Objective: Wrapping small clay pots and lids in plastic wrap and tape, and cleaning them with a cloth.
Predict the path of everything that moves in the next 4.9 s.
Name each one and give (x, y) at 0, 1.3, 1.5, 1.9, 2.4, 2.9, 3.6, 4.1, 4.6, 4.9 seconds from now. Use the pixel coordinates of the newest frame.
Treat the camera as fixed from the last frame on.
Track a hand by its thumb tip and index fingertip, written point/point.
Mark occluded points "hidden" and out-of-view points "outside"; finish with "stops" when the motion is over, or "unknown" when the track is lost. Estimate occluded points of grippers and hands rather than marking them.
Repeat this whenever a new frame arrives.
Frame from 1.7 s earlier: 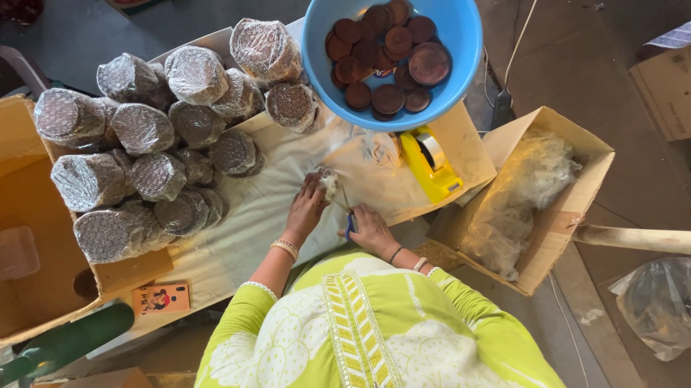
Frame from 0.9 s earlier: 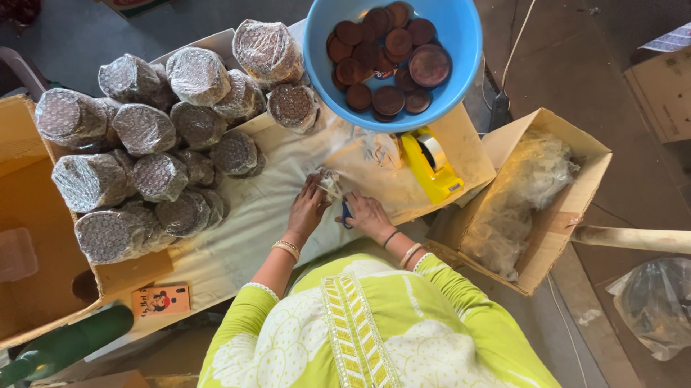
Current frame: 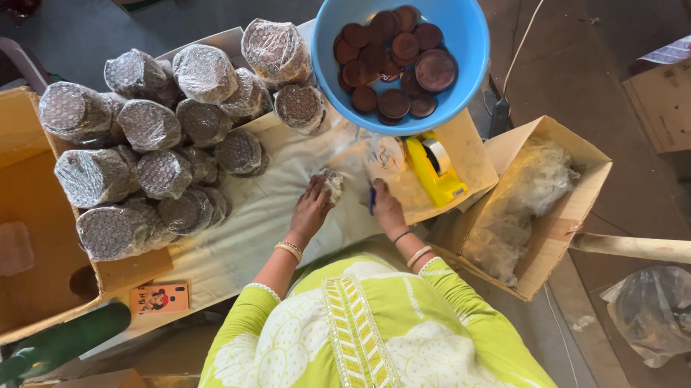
left hand: (332, 205)/(328, 195) (327, 206)/(327, 197) (328, 206)/(327, 195) (324, 208)/(324, 196) (323, 211)/(316, 187) (323, 212)/(317, 188) stops
right hand: (362, 199)/(374, 184) (321, 174)/(314, 172) (324, 180)/(317, 175) (320, 192)/(311, 179) (318, 185)/(313, 177) (337, 177)/(332, 172) (325, 190)/(322, 178) (328, 187)/(322, 182) stops

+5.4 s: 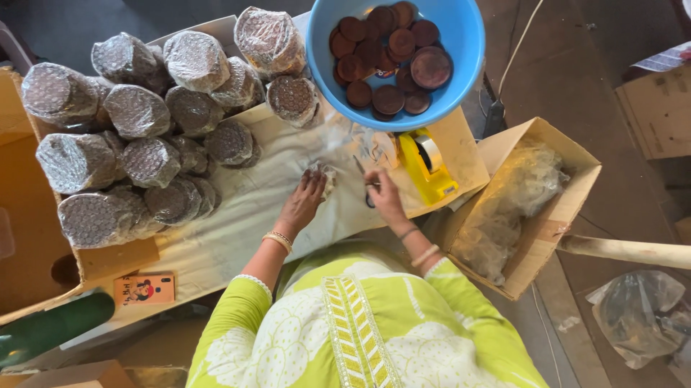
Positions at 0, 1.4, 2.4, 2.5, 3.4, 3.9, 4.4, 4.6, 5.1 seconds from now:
right hand: (369, 186)/(368, 176) (460, 184)/(460, 182) (453, 195)/(457, 192) (454, 194)/(458, 193) (410, 222)/(413, 220) (326, 165)/(331, 162) (321, 172)/(324, 158) (323, 172)/(325, 164) (323, 176)/(324, 168)

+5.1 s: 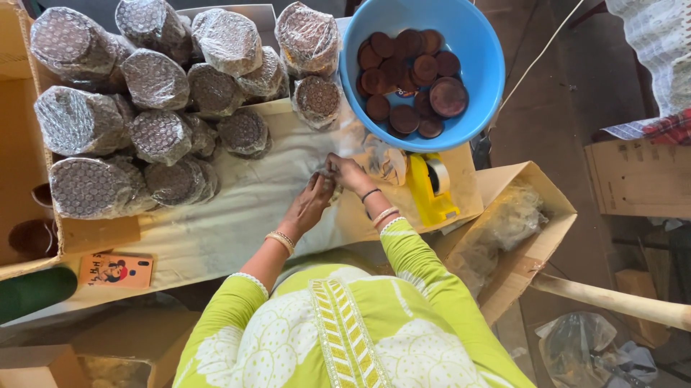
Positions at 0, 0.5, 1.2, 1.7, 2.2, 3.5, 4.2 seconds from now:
right hand: (328, 174)/(330, 166) (334, 176)/(330, 168) (337, 188)/(334, 178) (351, 191)/(350, 179) (455, 206)/(456, 200) (455, 214)/(458, 213) (453, 216)/(454, 214)

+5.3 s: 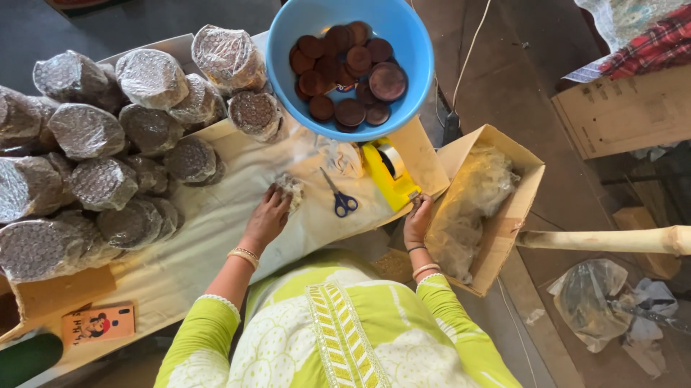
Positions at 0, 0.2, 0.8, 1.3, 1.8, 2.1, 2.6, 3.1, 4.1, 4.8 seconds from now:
right hand: (416, 198)/(419, 196) (416, 198)/(419, 196) (414, 197)/(416, 196) (417, 202)/(416, 200) (412, 201)/(413, 199) (410, 201)/(412, 200) (411, 201)/(411, 199) (366, 228)/(368, 225) (290, 195)/(295, 182) (297, 200)/(298, 187)

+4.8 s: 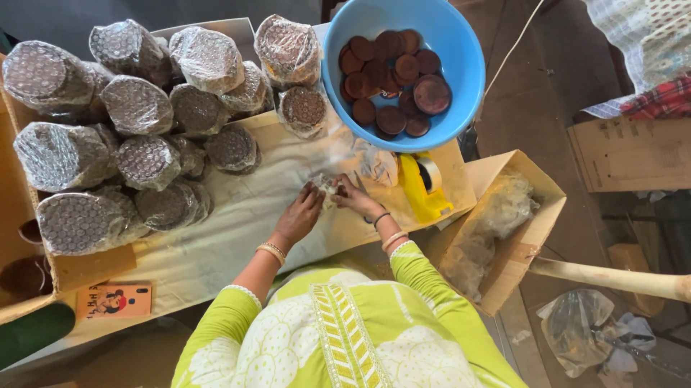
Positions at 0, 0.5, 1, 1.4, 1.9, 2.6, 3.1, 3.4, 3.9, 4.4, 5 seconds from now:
small bubble-wrapped clay pot: (325, 189) (323, 191) (329, 197) (321, 203) (286, 229) (159, 268) stops
left hand: (317, 210)/(322, 193) (319, 214)/(324, 193) (308, 189)/(321, 187) (309, 198)/(313, 191) (272, 225)/(281, 220) (147, 274)/(144, 265) (165, 266)/(137, 277) (182, 255)/(141, 266) (243, 292)/(225, 282) (232, 312)/(224, 306) outside
right hand: (331, 198)/(333, 184) (335, 195)/(335, 186) (345, 178)/(333, 170) (332, 180)/(327, 184) (325, 191)/(318, 187) (315, 220)/(309, 198) (315, 219)/(309, 199) (315, 217)/(309, 198) (314, 218)/(308, 200) (316, 216)/(310, 198) (329, 210)/(324, 192)

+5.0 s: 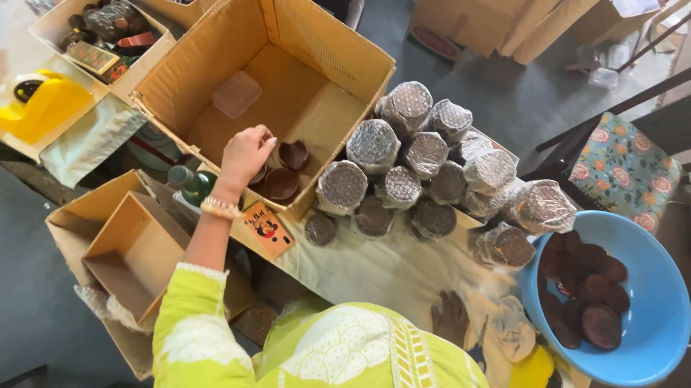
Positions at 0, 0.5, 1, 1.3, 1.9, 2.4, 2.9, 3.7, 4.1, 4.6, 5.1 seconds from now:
small brown clay pot: (293, 154) (290, 159) (293, 97) (323, 163) (437, 275) (445, 284) (441, 281) (458, 287) (467, 287) (466, 290) (459, 287)
white wiping cloth: (510, 327) (510, 327) (510, 327) (510, 327) (500, 315) (472, 286) (457, 298) (484, 289) (453, 303) (457, 304) (454, 296)
left hand: (274, 140)/(269, 140) (283, 149)/(288, 144) (286, 102)/(285, 96) (305, 148)/(302, 156) (431, 265)/(432, 270) (444, 288)/(445, 289) (444, 269)/(449, 274) (466, 310)/(464, 266) (467, 278)/(478, 270) (466, 290)/(476, 270) (462, 289)/(472, 268)
right hand: (434, 307)/(444, 291) (428, 306)/(439, 289) (422, 301)/(433, 285) (419, 301)/(429, 287) (493, 318)/(507, 311) (488, 286)/(473, 268) (445, 310)/(456, 305) (476, 286)/(475, 277) (453, 306)/(457, 297) (442, 313)/(455, 295) (442, 299)/(460, 286)

